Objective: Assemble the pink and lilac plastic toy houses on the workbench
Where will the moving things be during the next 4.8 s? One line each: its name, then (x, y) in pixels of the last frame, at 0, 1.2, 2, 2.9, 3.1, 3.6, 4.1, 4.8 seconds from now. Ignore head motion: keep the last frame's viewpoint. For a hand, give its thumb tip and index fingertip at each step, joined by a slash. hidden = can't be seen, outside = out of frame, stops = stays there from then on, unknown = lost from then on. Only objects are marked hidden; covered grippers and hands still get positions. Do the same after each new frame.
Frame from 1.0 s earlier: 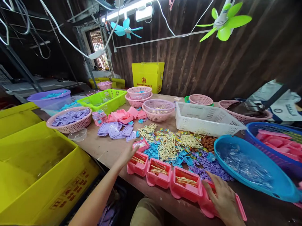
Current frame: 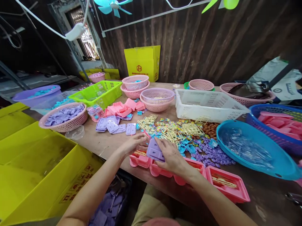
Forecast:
lilac toy roof panel: (131, 129) (129, 129) (144, 155) (141, 152) (141, 153) (142, 152) (138, 151) (138, 151)
lilac toy roof panel: (155, 150) (166, 154) (184, 164) (162, 159) (157, 158) (156, 157) (158, 159) (158, 159)
lilac toy roof panel: (112, 126) (112, 126) (112, 126) (112, 126) (112, 126) (112, 126) (111, 123) (107, 139)
left hand: (146, 136)/(146, 138) (133, 128)/(126, 119) (138, 161)/(153, 148) (139, 162)/(145, 144) (140, 164)/(144, 144) (149, 164)/(149, 146) (110, 128)/(115, 122) (112, 136)/(105, 135)
right hand: (156, 159)/(153, 137) (164, 161)/(162, 143) (193, 159)/(177, 154) (160, 168)/(160, 145) (154, 167)/(154, 147) (150, 167)/(152, 148) (149, 144)/(146, 132) (123, 131)/(119, 128)

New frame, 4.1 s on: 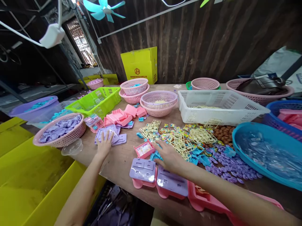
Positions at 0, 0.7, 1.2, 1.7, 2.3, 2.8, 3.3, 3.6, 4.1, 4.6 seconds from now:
lilac toy roof panel: (110, 135) (107, 155) (108, 165) (102, 160) (214, 192) (212, 192) (215, 191) (212, 191) (224, 200) (224, 200)
lilac toy roof panel: (120, 139) (120, 139) (122, 137) (159, 156) (272, 214) (265, 214) (258, 209) (273, 216) (279, 219) (271, 219)
left hand: (110, 141)/(115, 133) (112, 149)/(105, 148) (103, 163)/(117, 158) (106, 164)/(107, 155) (213, 206)/(213, 175) (214, 205)/(216, 176) (230, 210)/(217, 177) outside/(248, 189) outside/(270, 201) (284, 171)/(282, 163)
right hand: (155, 160)/(150, 144) (125, 142)/(120, 139) (119, 145)/(123, 135) (120, 147)/(120, 131) outside/(245, 186) outside/(239, 191) outside/(235, 190) (289, 225)/(265, 189) outside (287, 163)/(290, 166)

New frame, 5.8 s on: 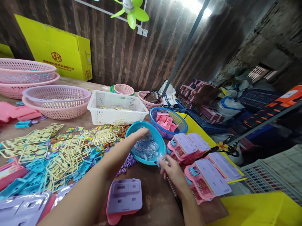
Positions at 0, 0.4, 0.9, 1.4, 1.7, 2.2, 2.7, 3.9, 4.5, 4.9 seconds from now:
pink toy house body: (81, 218) (81, 218) (81, 218) (81, 218) (81, 218) (81, 218) (81, 218) outside outside (64, 225)
pink toy house body: (120, 213) (120, 213) (120, 213) (120, 213) (120, 213) (120, 217) (117, 217) outside stops
lilac toy roof panel: (82, 205) (82, 205) (82, 205) (82, 205) (82, 205) (82, 205) (82, 205) (82, 203) (82, 190) (85, 189)
lilac toy roof panel: (125, 195) (125, 195) (125, 195) (125, 195) (125, 195) (128, 184) (130, 182) (131, 203) stops
clear plastic toy door: hidden hidden hidden (167, 147) (169, 195) (144, 199) (140, 194) (147, 224) stops
clear plastic toy door: (162, 159) (155, 185) (156, 187) (156, 187) (156, 187) (156, 187) (156, 187) (156, 184) (113, 205) (97, 202)
left hand: (148, 139)/(151, 136) (148, 130)/(149, 133) (148, 142)/(149, 144) (150, 178)/(154, 181) (149, 195)/(149, 177) (129, 197)/(138, 172) (129, 193)/(137, 172) (87, 213)/(102, 177) (94, 198)/(102, 175) (94, 196)/(103, 175)
right hand: (159, 160)/(160, 164) (158, 186)/(158, 181) (150, 139)/(150, 136) (163, 146)/(162, 143) (175, 195)/(173, 198) (147, 200)/(145, 190) (142, 193)/(140, 189) (162, 176)/(157, 168) (118, 196)/(119, 189) (101, 195)/(104, 188)

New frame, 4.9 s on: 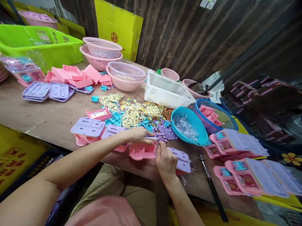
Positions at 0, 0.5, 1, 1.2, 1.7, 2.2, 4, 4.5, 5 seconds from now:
pink toy house body: (143, 150) (140, 151) (155, 160) (148, 156) stops
lilac toy roof panel: (113, 132) (113, 132) (113, 132) (113, 132) (124, 133) (126, 131) (125, 139) stops
lilac toy roof panel: (149, 138) (148, 136) (158, 151) (153, 146) stops
clear plastic toy door: (157, 148) (153, 147) (156, 161) (157, 167) stops
clear plastic toy door: (193, 167) (193, 167) (194, 166) (195, 164) (145, 147) (135, 142) (130, 160) stops
clear plastic toy door: hidden hidden hidden hidden hidden hidden (195, 161) (110, 127) (107, 130)
left hand: (153, 144)/(156, 136) (153, 142)/(154, 135) (160, 161)/(168, 142) (152, 155)/(159, 131) (130, 143)/(132, 126) (133, 137)/(133, 130) (96, 133)/(100, 119) (94, 130)/(100, 122) (93, 129)/(100, 122)
right hand: (160, 145)/(159, 143) (154, 144)/(153, 143) (192, 168)/(193, 168) (195, 166)/(198, 169) (146, 143)/(144, 146) (137, 138)/(138, 132) (193, 155)/(195, 157) (107, 127)/(107, 126) (107, 129)/(107, 127)

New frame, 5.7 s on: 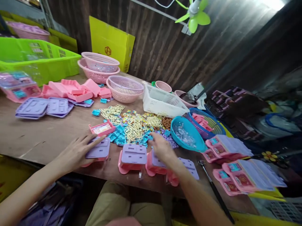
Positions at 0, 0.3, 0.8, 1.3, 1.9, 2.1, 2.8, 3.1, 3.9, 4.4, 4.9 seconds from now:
pink toy house body: (96, 159) (105, 159) stops
pink toy house body: (175, 179) (175, 179) (175, 179) (175, 179) (175, 179) (175, 179) (175, 179) (175, 179) (175, 179) (175, 179) (180, 175)
lilac toy roof panel: (99, 148) (91, 146) stops
handful of small brown toy pieces: hidden hidden hidden hidden hidden hidden hidden (163, 122) (197, 156) (192, 173) (204, 186)
left hand: (95, 154)/(103, 138) (120, 167)/(132, 144) (143, 167)/(149, 142) (163, 166)/(164, 147) (159, 124)/(158, 122) (154, 121)/(153, 122) (162, 129)/(162, 131) (158, 111)/(158, 114) unknown
right hand: (150, 143)/(147, 137) (172, 149)/(167, 146) (184, 169)/(179, 156) (180, 147)/(176, 141) (160, 123)/(160, 122) (159, 123)/(158, 120) (161, 124)/(162, 121) (161, 124)/(162, 122) (193, 156)/(191, 157) (192, 175)/(189, 169) (204, 185)/(197, 181)

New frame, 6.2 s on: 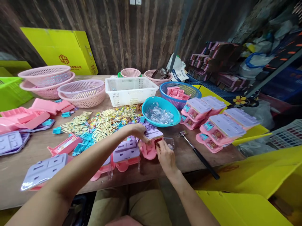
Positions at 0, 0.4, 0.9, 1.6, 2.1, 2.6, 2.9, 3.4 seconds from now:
pink toy house body: (126, 162) (126, 162) (126, 162) (126, 162) (128, 160) (130, 159) (131, 152) (132, 151)
pink toy house body: (151, 148) (155, 150) (155, 150) (154, 148) (160, 154) (157, 156) stops
lilac toy roof panel: (126, 149) (126, 149) (126, 149) (126, 149) (126, 149) (130, 147) (128, 141) (128, 137)
lilac toy roof panel: (154, 134) (156, 138) (157, 136) (158, 134) (164, 142) (160, 144) stops
clear plastic toy door: (168, 144) (170, 150) (163, 151) (161, 147) hidden hidden hidden hidden
handful of small brown toy pieces: (158, 145) (173, 156) (169, 156) (180, 157) (187, 158) (133, 167) (139, 154) (134, 148)
left hand: (149, 144)/(143, 136) (152, 150)/(146, 138) (153, 149)/(147, 138) (159, 145)/(149, 137) (170, 154)/(156, 137) (129, 161)/(127, 143) (130, 151)/(124, 143) (130, 147)/(125, 140)
right hand: (158, 145)/(155, 145) (172, 155)/(169, 150) (162, 153)/(165, 152) (156, 146)/(160, 146) (181, 156)/(181, 152) (133, 169)/(129, 166) (137, 154)/(135, 151) (136, 149)/(132, 146)

